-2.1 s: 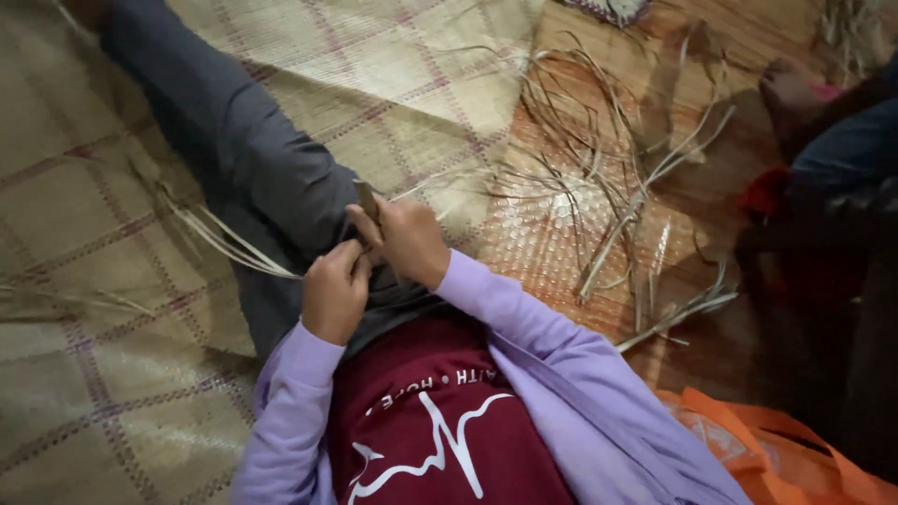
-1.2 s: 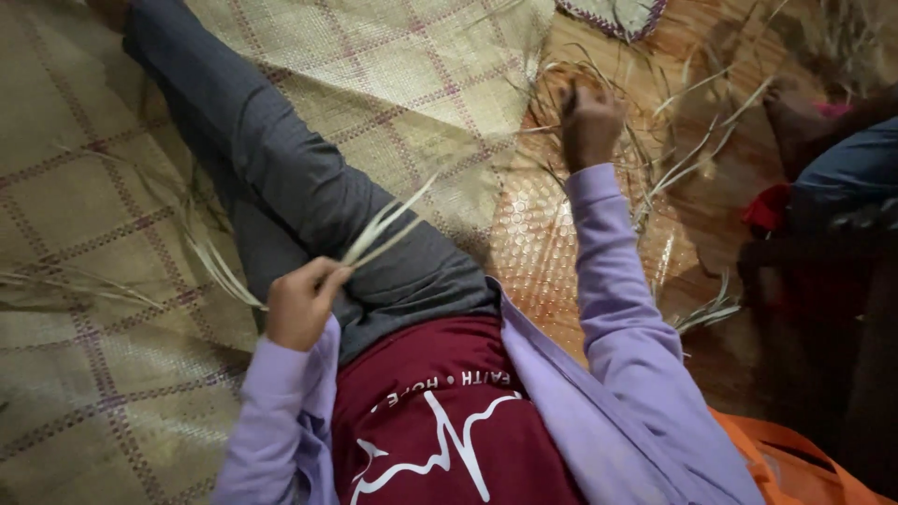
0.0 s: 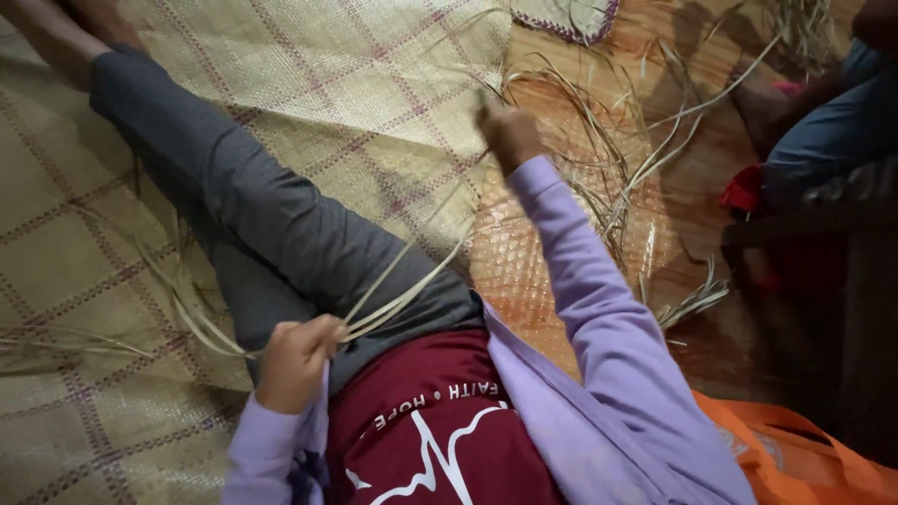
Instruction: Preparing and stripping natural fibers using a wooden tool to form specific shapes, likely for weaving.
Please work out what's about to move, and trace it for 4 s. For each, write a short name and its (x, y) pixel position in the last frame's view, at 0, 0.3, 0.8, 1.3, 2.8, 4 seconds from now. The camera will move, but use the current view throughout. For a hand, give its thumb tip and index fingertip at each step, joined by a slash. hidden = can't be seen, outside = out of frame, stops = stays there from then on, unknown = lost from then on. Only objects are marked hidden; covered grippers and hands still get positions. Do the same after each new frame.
flat wooden stripping tool: (487, 115) (520, 83) (380, 276) (442, 196) (459, 161) (362, 271)
bunch of pale fiber strips: (344, 331) (320, 323) (363, 295) (360, 325) (365, 341) (373, 303)
left hand: (339, 332)/(341, 345) (313, 329)/(317, 329) (374, 296)/(373, 313) (357, 325)/(354, 344) (362, 345)/(359, 346) (378, 316)/(367, 318)
right hand: (473, 109)/(482, 118) (505, 59)/(518, 68) (350, 254)/(364, 284) (411, 176)/(427, 179) (443, 148)/(441, 133) (347, 284)/(359, 296)

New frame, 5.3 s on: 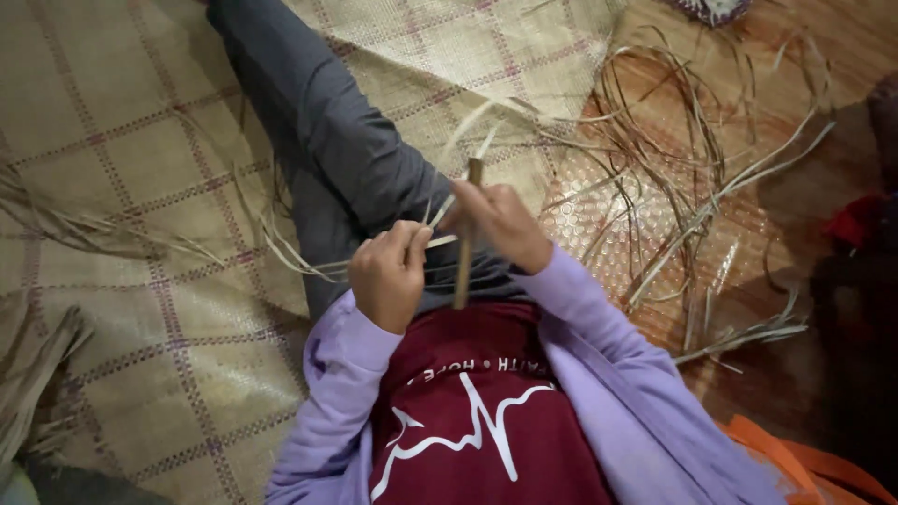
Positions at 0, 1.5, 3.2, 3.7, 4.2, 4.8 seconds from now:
flat wooden stripping tool: (467, 233) (556, 157) (592, 167) (443, 227) (440, 237) (508, 219)
bunch of pale fiber strips: (427, 236) (419, 227) (345, 220) (407, 224) (410, 219) (403, 229)
left hand: (427, 229)/(423, 243) (415, 227)/(414, 241) (341, 227)/(345, 231) (406, 231)/(405, 230) (405, 219)/(413, 228) (397, 229)/(403, 234)
right hand: (460, 184)/(451, 234) (574, 129)/(538, 136) (585, 170)/(591, 172) (439, 218)/(437, 232) (427, 209)/(434, 246) (506, 184)/(519, 220)

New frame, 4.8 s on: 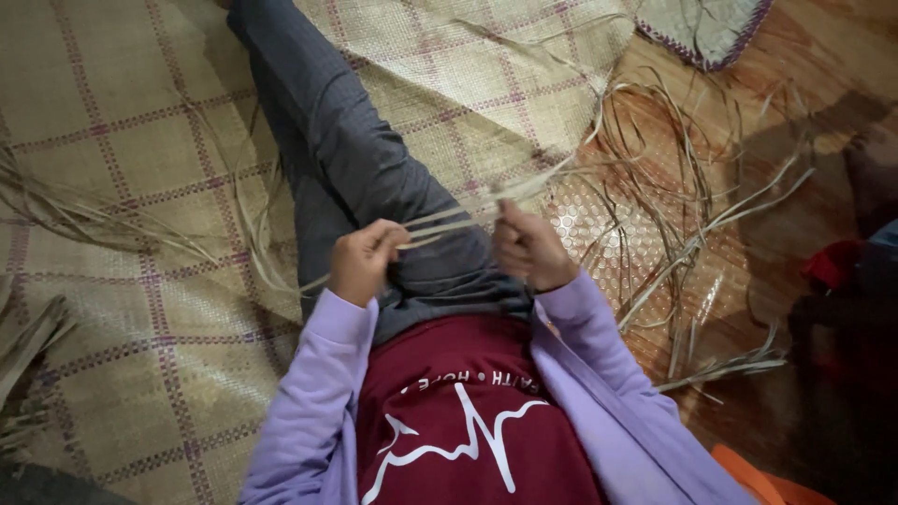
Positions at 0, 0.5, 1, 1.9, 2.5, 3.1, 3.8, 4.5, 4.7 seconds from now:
flat wooden stripping tool: (511, 231) (575, 200) (681, 161) (438, 224) (579, 182) (440, 243) (525, 193) (434, 260) (439, 249)
bunch of pale fiber strips: (407, 234) (380, 228) (394, 228) (429, 227) (353, 230) (415, 231) (374, 232) (396, 217) (408, 218)
left hand: (401, 235)/(406, 240) (371, 225)/(380, 228) (388, 219)/(394, 229) (427, 233)/(425, 238) (347, 226)/(347, 234) (412, 226)/(410, 235) (362, 227)/(366, 234) (392, 208)/(400, 212) (400, 213)/(408, 219)
right hand: (510, 197)/(520, 233) (555, 197)/(560, 199) (664, 162)/(667, 144) (432, 222)/(438, 241) (580, 161)/(589, 194) (438, 242)/(439, 259) (524, 178)/(530, 205) (426, 248)/(435, 273) (426, 213)/(430, 253)

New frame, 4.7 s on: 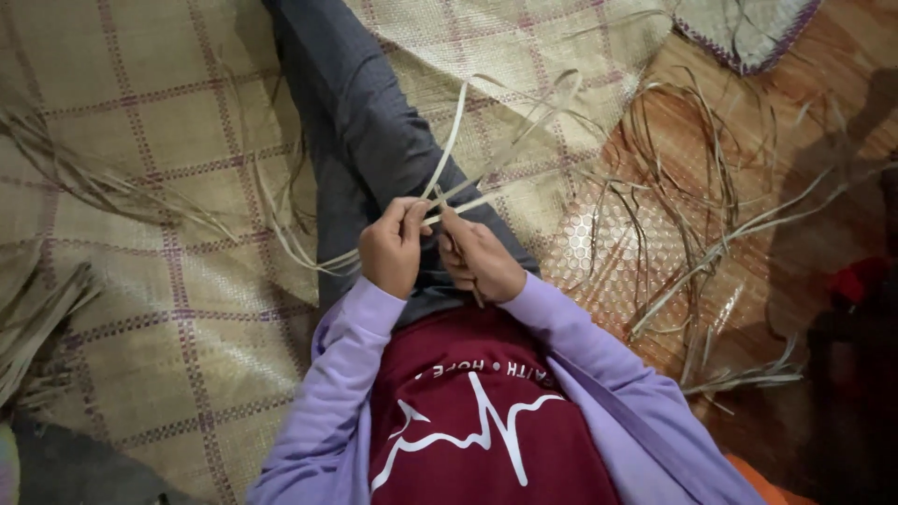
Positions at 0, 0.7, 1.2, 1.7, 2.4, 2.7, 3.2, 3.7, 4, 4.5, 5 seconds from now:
flat wooden stripping tool: (457, 243) (629, 166) (531, 223) (440, 236) (471, 187) (468, 207) (686, 134) (488, 203) (486, 211) (648, 178) (536, 215)
bunch of pale fiber strips: (428, 210) (328, 219) (393, 225) (420, 251) (407, 239) (447, 239) (437, 230) (458, 238) (462, 236) (300, 239) (475, 244)
left hand: (421, 205)/(428, 212) (317, 222)/(323, 229) (387, 232)/(385, 239) (415, 256)/(414, 260) (388, 221)/(384, 192) (437, 249)/(432, 260) (434, 240)/(431, 245) (461, 248)/(460, 250) (461, 246)/(460, 261) (315, 259)/(328, 260) (475, 257)/(472, 259)
right hand: (446, 207)/(447, 247) (633, 138)/(632, 179) (512, 234)/(509, 255) (430, 222)/(446, 233) (463, 214)/(481, 215) (462, 201)/(480, 219) (680, 101)/(675, 100) (474, 200)/(487, 222) (469, 202)/(492, 228) (638, 153)/(641, 186) (521, 186)/(506, 214)

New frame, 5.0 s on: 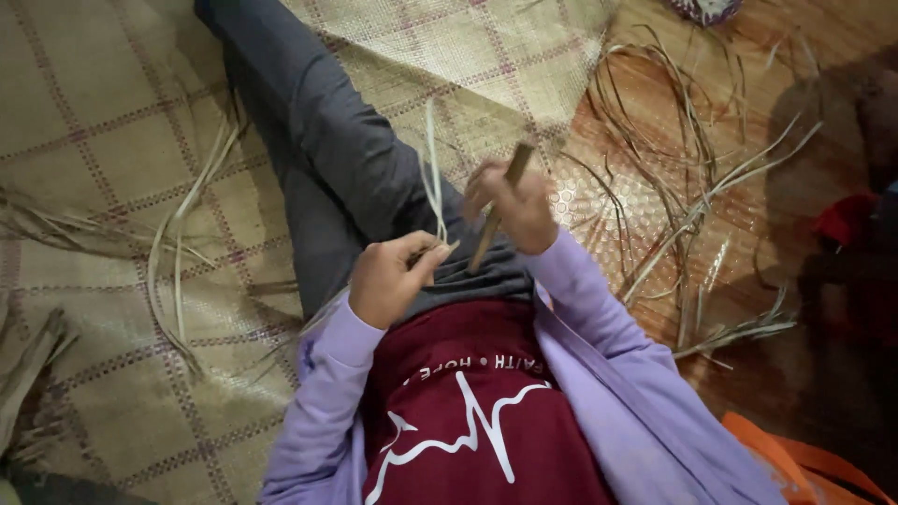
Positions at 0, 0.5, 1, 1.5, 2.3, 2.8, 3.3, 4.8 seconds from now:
flat wooden stripping tool: (500, 205) (450, 235) (516, 170) (559, 134) (449, 197) (558, 141) (439, 251) (451, 227)
bunch of pale fiber strips: (442, 241) (431, 241) (442, 266) (403, 264) (443, 264) (396, 326) (427, 260) (420, 232)
left hand: (443, 255)/(441, 257) (440, 257)/(436, 267) (447, 267)/(438, 282) (408, 270)/(406, 277) (448, 269)/(435, 288) (402, 329)/(404, 342) (426, 271)/(421, 270) (417, 241)/(416, 251)
right hand: (480, 177)/(471, 207) (430, 221)/(446, 237) (499, 153)/(514, 166) (542, 133)/(563, 154) (432, 198)/(455, 208) (550, 110)/(557, 135) (419, 238)/(425, 236) (446, 231)/(456, 235)

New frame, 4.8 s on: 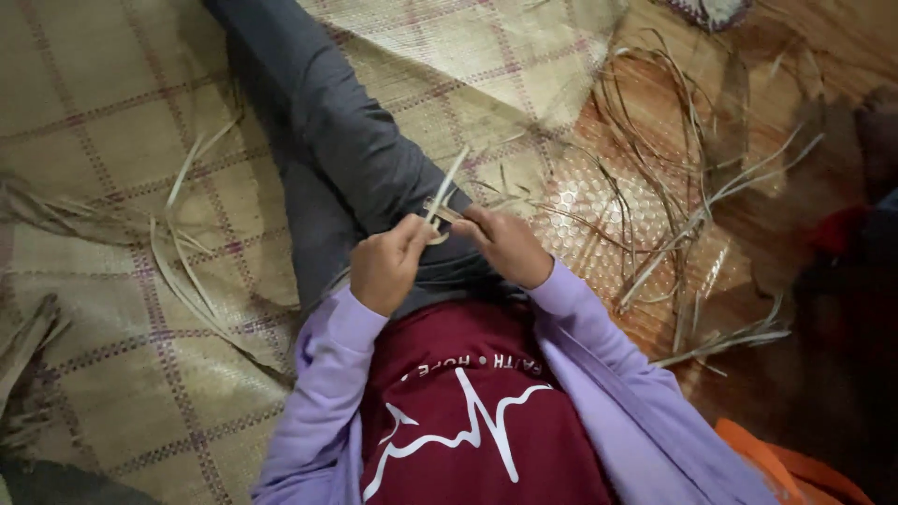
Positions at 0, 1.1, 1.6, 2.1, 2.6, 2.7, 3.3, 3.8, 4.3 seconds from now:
flat wooden stripping tool: (460, 220) (588, 170) (442, 225) (490, 211) (611, 143) (619, 145) (435, 232) (479, 204) (628, 135)
bunch of pale fiber strips: (429, 224) (362, 224) (427, 222) (399, 225) (347, 217) (330, 209) (399, 212) (381, 227) (336, 215)
left hand: (427, 233)/(425, 244) (355, 220)/(363, 231) (424, 228)/(427, 241) (395, 228)/(398, 234) (338, 218)/(343, 227) (329, 210)/(338, 221) (395, 211)/(407, 219) (373, 232)/(377, 234) (317, 228)/(325, 227)
right hand: (455, 225)/(465, 229) (601, 123)/(573, 152) (440, 219)/(447, 248) (483, 185)/(499, 224) (629, 118)/(613, 115) (625, 120)/(606, 142) (416, 205)/(424, 240) (480, 177)/(487, 213) (654, 115)/(642, 134)

